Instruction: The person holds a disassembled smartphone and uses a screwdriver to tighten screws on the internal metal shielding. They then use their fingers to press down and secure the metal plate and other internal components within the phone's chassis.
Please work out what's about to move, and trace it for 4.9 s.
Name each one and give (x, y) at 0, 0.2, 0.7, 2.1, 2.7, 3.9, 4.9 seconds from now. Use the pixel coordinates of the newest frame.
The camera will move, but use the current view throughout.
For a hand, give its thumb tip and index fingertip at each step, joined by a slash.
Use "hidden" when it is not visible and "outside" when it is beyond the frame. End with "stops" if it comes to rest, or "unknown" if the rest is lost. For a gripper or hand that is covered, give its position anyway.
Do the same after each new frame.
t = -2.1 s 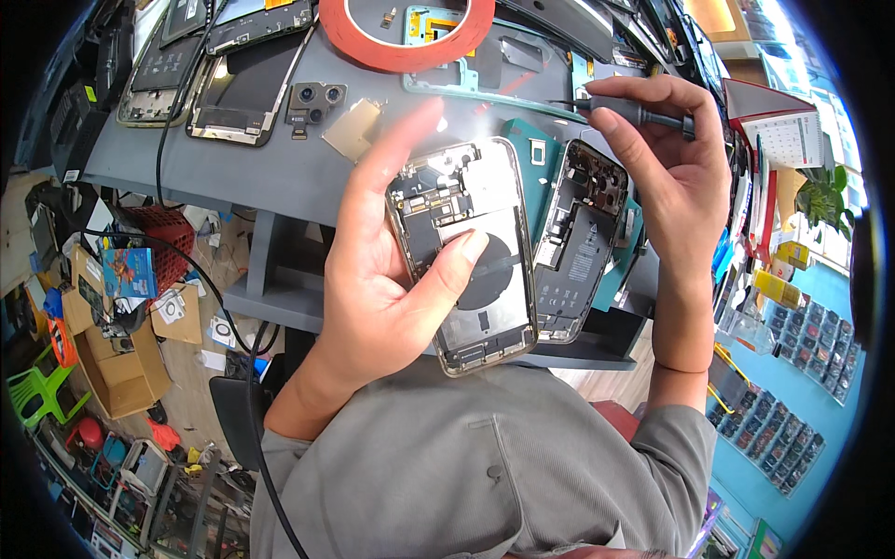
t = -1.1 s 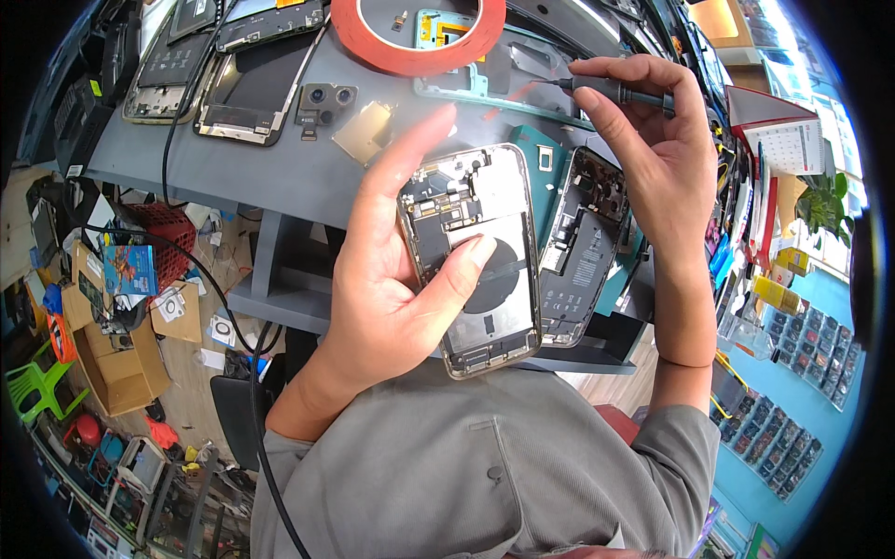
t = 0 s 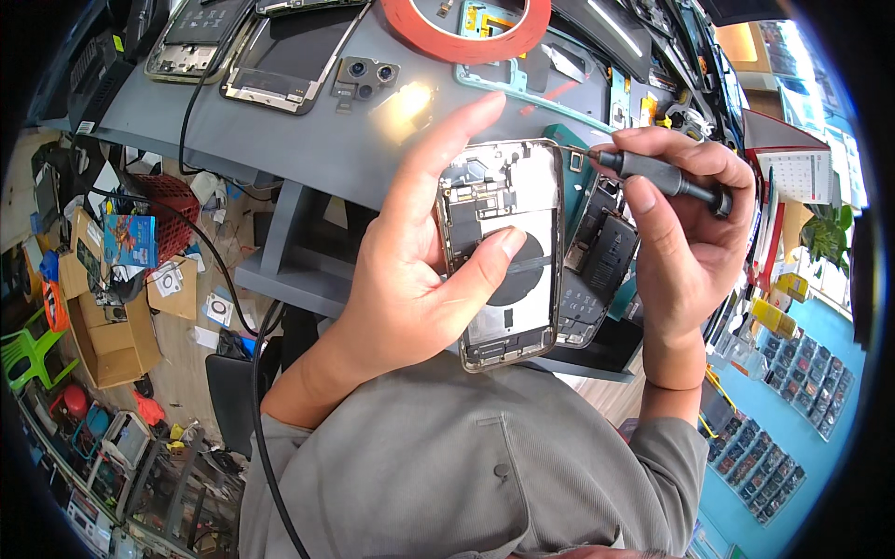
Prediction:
dark gray precision screwdriver: (654, 175) (648, 167) (641, 164) (644, 178) (627, 217) (630, 228) (629, 227)
left hand: (517, 234)/(472, 97) (513, 234)/(471, 97) (515, 234)/(472, 97) (519, 237)/(481, 107) (515, 238)/(511, 206) unknown
right hand: (639, 195)/(684, 154) (640, 187)/(675, 144) (633, 181)/(664, 132) (634, 197)/(667, 147) (611, 240)/(655, 186) (609, 261)/(662, 207) (610, 258)/(660, 205)

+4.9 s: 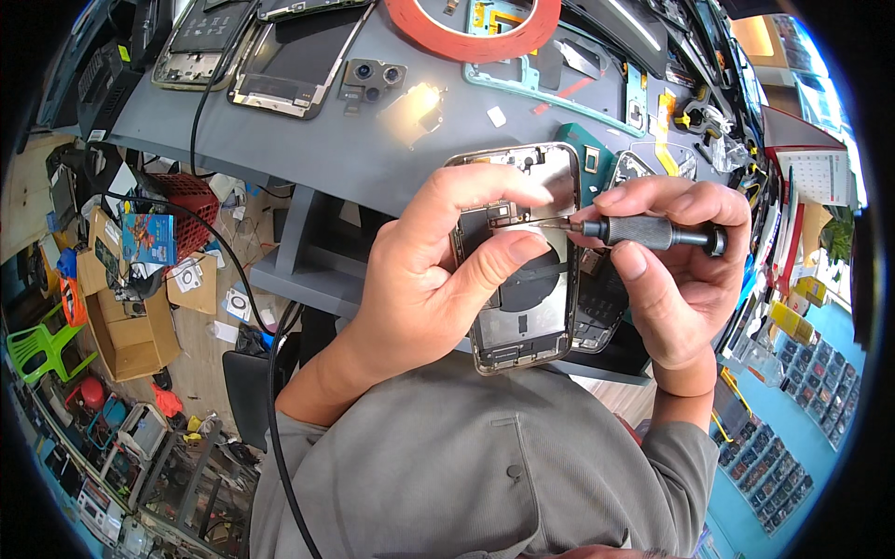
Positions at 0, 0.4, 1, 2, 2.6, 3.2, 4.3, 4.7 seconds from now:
dark gray precision screwdriver: (645, 232) (678, 198) (662, 193) (664, 199) (641, 241) hidden (643, 246) (642, 246)
left hand: (531, 248)/(523, 182) (535, 238)/(463, 82) (531, 239)/(474, 83) (530, 235)/(464, 84) (524, 236)/(517, 193) (526, 238)/(514, 208) unknown
right hand: (624, 264)/(677, 209) (658, 217)/(718, 178) (637, 208)/(695, 171) (637, 215)/(700, 180) (611, 274)/(686, 227) unknown

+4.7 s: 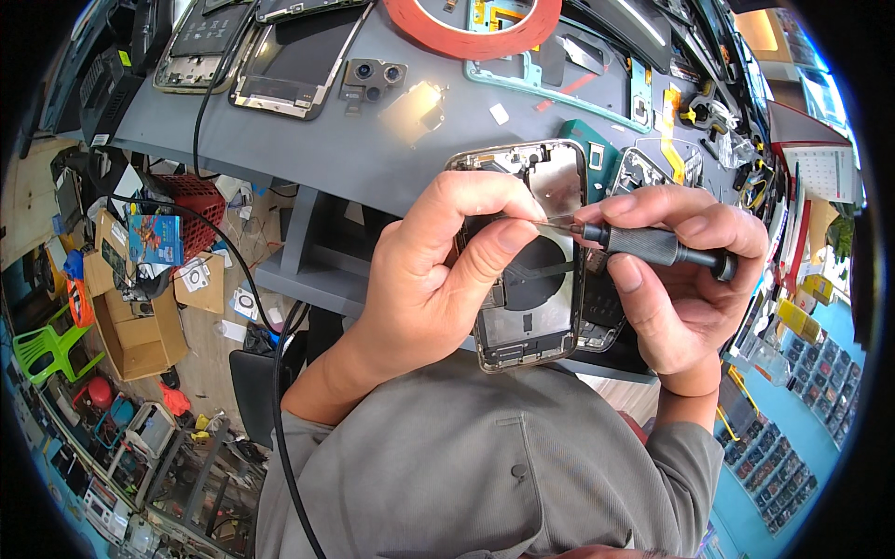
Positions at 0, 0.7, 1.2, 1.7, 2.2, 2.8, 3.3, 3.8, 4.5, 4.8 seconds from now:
dark gray precision screwdriver: (647, 245) (651, 244) (680, 212) (670, 197) (665, 195) (665, 194) (663, 194) (661, 184) (656, 157) (657, 166)
left hand: (525, 236)/(518, 207) (534, 245)/(532, 172) (530, 238)/(496, 101) stops
right hand: (613, 280)/(689, 227) (615, 279)/(692, 226) (654, 218)/(729, 188) (647, 198)/(724, 158) (642, 194)/(718, 154) (642, 195)/(717, 151) (638, 196)/(712, 154) (634, 189)/(693, 136) (611, 163)/(657, 110) (620, 174)/(666, 121)

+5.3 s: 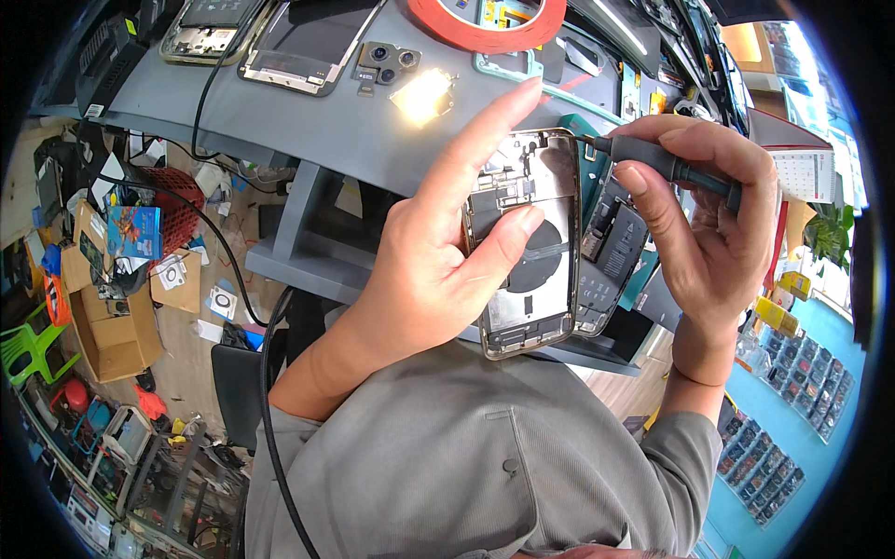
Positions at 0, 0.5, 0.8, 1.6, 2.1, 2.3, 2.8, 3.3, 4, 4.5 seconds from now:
dark gray precision screwdriver: (654, 161) (649, 163) (644, 155) (651, 150) (643, 136) (653, 137) (653, 139) (642, 130) (641, 131) (679, 148)
right hand: (628, 179)/(674, 134) (625, 177)/(667, 141) (620, 164)/(647, 124) (617, 163)/(659, 110) (614, 158)/(647, 96) (618, 157)/(653, 95) (624, 158)/(653, 98) (607, 152)/(644, 95) (610, 150)/(648, 84) (649, 152)/(685, 106)

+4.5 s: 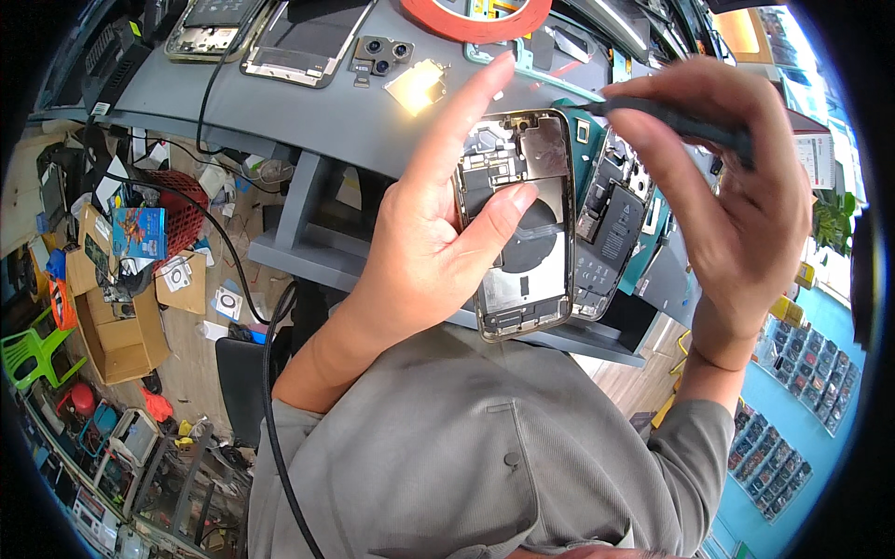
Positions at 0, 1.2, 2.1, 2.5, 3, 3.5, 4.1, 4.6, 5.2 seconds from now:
opened smartphone chassis with round charging coil: (516, 225) (570, 326) (581, 321) (596, 307) (551, 302) (484, 234) (487, 230) (501, 229) (542, 270)
dark gray precision screwdriver: (664, 119) (667, 255) (666, 254) (689, 235) hidden hidden (697, 209) stops
left hand: (530, 196)/(495, 72) (557, 326)/(578, 193) (586, 312)/(618, 193) (603, 322)/(600, 199) (537, 295)/(551, 251) (469, 217)/(439, 130) (478, 227)/(443, 117) (489, 225)/(455, 110) (527, 271)/(513, 204)
right hand: (635, 125)/(666, 79) (630, 310)/(644, 279) (625, 302)/(639, 277) (651, 272)/(660, 263) (693, 240)/(696, 229) (676, 216)/(685, 206) (712, 72)/(717, 68) outside (613, 248)/(627, 238)

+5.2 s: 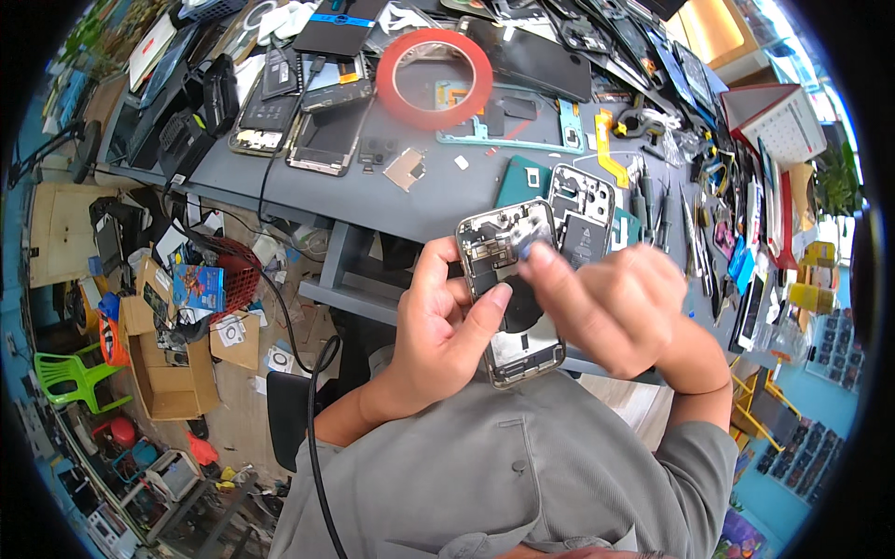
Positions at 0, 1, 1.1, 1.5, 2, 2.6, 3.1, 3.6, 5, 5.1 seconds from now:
opened smartphone chassis with round charging coil: (512, 291) (522, 308) (522, 308) (524, 307) (526, 312) (528, 310) (530, 312) (534, 321) (545, 353) (546, 353)
small front camera module: (527, 249) (514, 274) (516, 273) (520, 269) (525, 266) (529, 262) (534, 263) (525, 268) (559, 314) (560, 313)
left hand: (498, 293)/(483, 244) (508, 331)/(489, 272) (507, 331)/(489, 272) (512, 325)/(490, 270) (516, 329)/(499, 274) (518, 331)/(502, 271) (519, 332)/(504, 272) (521, 328)/(509, 273) (544, 327)/(535, 317) (544, 327)/(534, 318)
right hand: (564, 262)/(550, 246) (529, 300)/(535, 282) (530, 298)/(536, 281) (530, 297)/(543, 278) (534, 294)/(543, 269) (540, 294)/(546, 266) (542, 296)/(550, 264) (582, 302)/(591, 259) (593, 323)/(593, 278) (594, 323)/(593, 279)

